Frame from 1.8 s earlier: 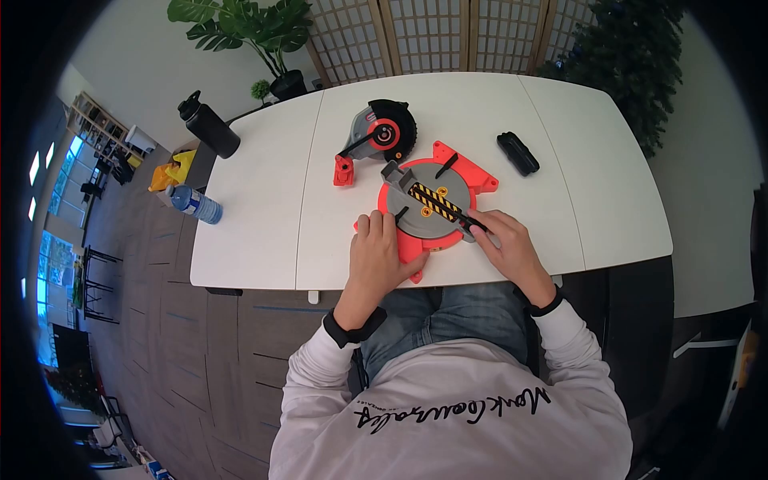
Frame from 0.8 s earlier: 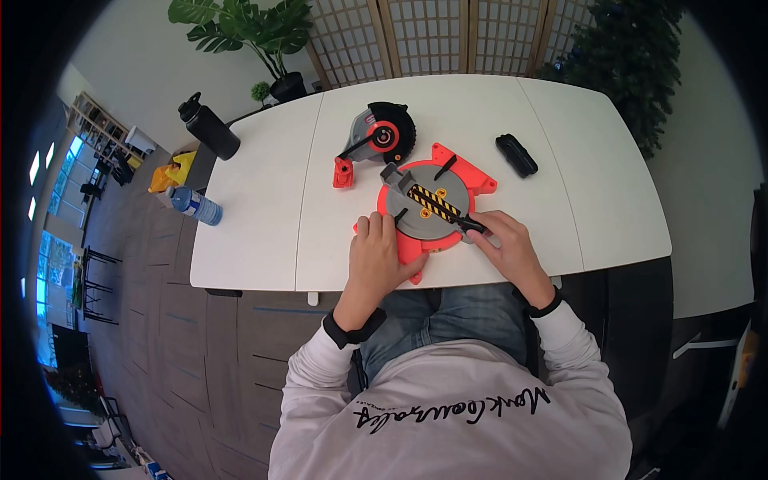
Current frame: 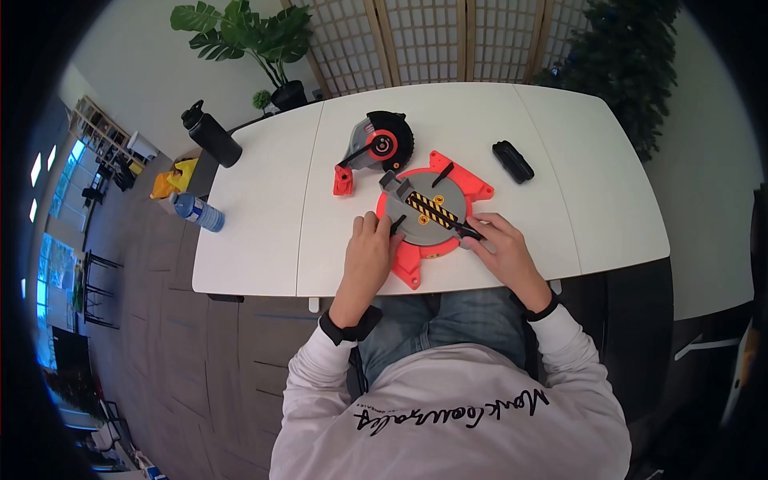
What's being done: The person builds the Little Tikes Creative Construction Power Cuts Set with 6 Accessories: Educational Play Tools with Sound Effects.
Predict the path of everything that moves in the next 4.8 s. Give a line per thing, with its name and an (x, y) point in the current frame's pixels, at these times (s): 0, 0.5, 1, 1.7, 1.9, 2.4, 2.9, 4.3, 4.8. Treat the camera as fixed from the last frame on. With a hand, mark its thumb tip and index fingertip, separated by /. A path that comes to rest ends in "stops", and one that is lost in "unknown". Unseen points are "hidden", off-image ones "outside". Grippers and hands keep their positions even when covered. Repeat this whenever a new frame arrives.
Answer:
black knob bolt: (472, 233) (469, 233) (469, 234) (470, 232) (470, 232) (468, 236) (472, 241) (493, 222) (491, 226)
right hand: (467, 240)/(469, 219) (467, 244)/(469, 220) (466, 247)/(469, 225) (464, 239)/(469, 220) (465, 238)/(469, 221) (463, 246)/(466, 225) (461, 251)/(467, 226) (485, 232)/(494, 214) (476, 238)/(491, 208)

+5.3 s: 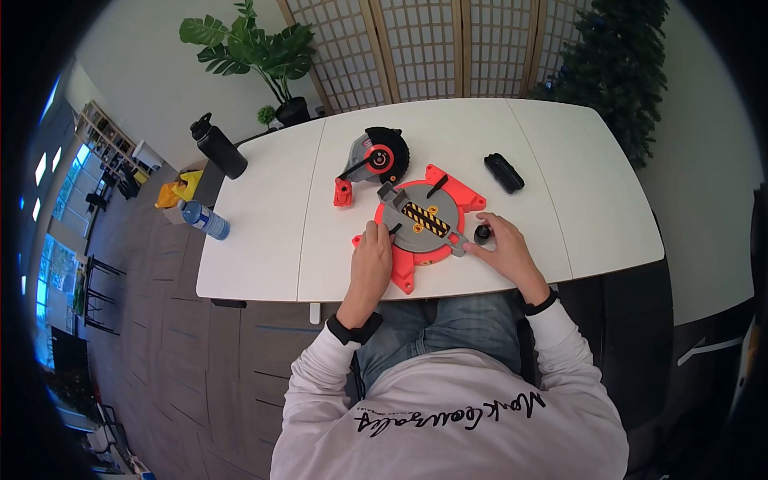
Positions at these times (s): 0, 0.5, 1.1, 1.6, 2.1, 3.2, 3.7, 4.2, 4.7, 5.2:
flat black plastic saw fence piece: (395, 228) (395, 228) (416, 218) (434, 210) (434, 209) hidden (432, 212) (395, 236) (382, 223) (389, 228)
left hand: (390, 237)/(384, 237) (389, 236)/(383, 237) (412, 222)/(409, 214) (418, 216)/(427, 206) (420, 215)/(426, 206) unknown

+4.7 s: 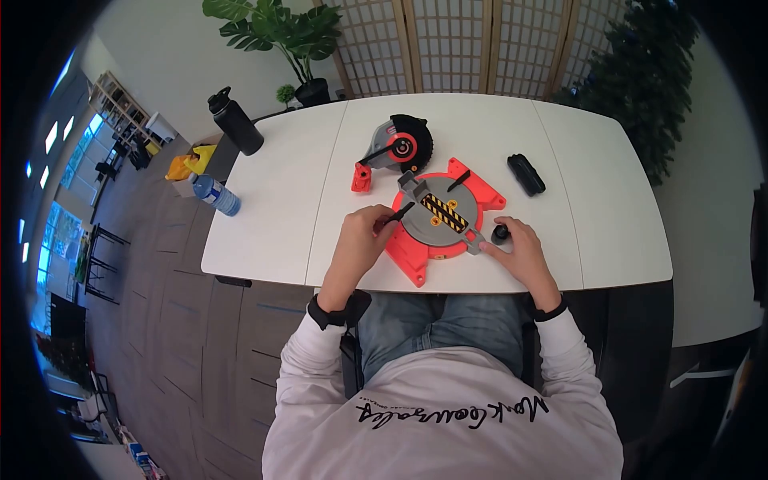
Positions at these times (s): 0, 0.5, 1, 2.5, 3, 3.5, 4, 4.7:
flat black plastic saw fence piece: (401, 212) (407, 218) (415, 214) (444, 209) (433, 213) (434, 214) (432, 216) (419, 205)
left hand: (394, 225)/(392, 214) (397, 230)/(394, 221) (405, 224)/(405, 213) (434, 217)/(434, 207) (422, 221)/(423, 209) (422, 221)/(423, 211) (423, 223)/(423, 212) (405, 211)/(409, 201)

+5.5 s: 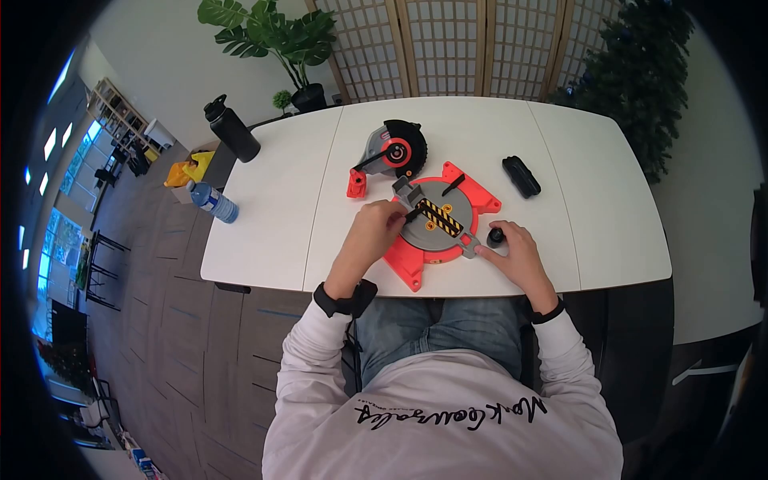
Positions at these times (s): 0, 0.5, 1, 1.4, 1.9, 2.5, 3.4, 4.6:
flat black plastic saw fence piece: (413, 215) (419, 208) (404, 199) (412, 198) (427, 204) (416, 207) (403, 227) (407, 225)
left hand: (401, 220)/(402, 211) (407, 214)/(409, 205) (391, 210)/(393, 201) (398, 209)/(400, 199) (413, 215)/(418, 202) (404, 218)/(408, 206) (387, 236)/(395, 225) (391, 240)/(400, 228)
right hand: (477, 250)/(493, 227) (478, 250)/(493, 227) (478, 250)/(493, 227) (477, 250)/(493, 227) (478, 250)/(492, 228) (478, 250)/(493, 229) (478, 249)/(491, 228) (468, 196)/(456, 180)

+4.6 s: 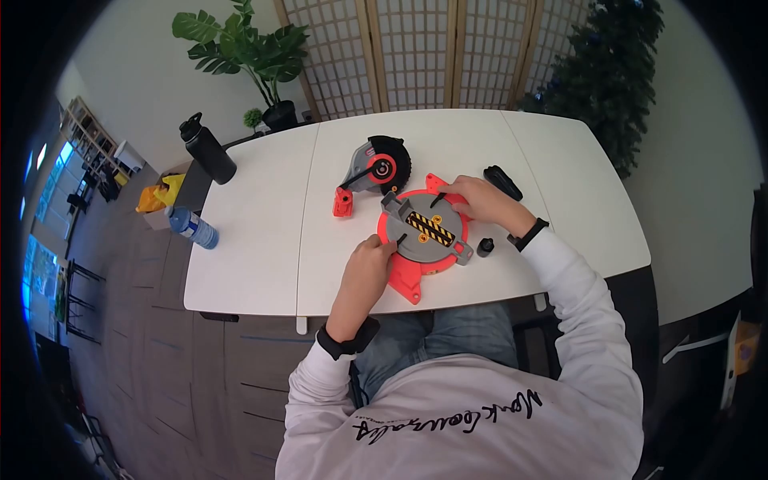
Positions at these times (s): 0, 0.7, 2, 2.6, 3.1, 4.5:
black knob bolt: (485, 247) (484, 251) (484, 263) (483, 261) stops
right hand: (456, 208)/(443, 193) (481, 264)/(480, 243) (481, 275)/(486, 257) (482, 272)/(485, 255) (483, 270)/(487, 255) (484, 266)/(489, 256)

